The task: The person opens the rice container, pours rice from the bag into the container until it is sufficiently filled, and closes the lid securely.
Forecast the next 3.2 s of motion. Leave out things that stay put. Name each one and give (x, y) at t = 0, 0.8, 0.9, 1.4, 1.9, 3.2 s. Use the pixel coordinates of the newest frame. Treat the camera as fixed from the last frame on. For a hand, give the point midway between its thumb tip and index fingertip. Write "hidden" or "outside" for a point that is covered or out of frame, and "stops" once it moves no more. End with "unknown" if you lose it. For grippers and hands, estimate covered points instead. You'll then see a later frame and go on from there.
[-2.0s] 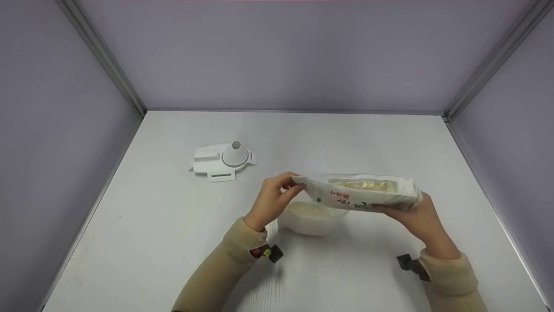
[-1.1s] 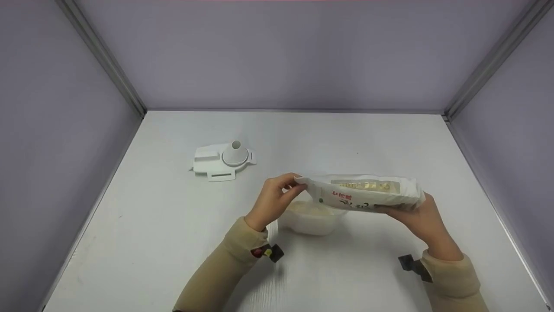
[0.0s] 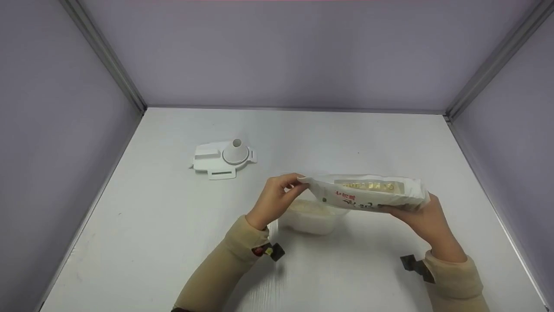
white rice bag: (366, 192) (367, 192) (368, 192) (369, 192) (375, 191) (381, 185)
right hand: (383, 197) (385, 196) (385, 197) (387, 197) (394, 196) (403, 191)

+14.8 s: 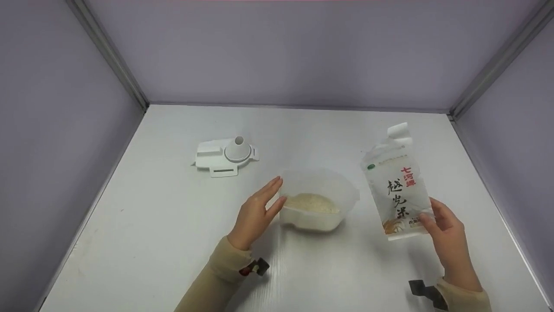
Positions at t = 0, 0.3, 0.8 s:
white rice bag: (398, 186) (404, 184) (420, 176)
right hand: (419, 205) (424, 203) (436, 198)

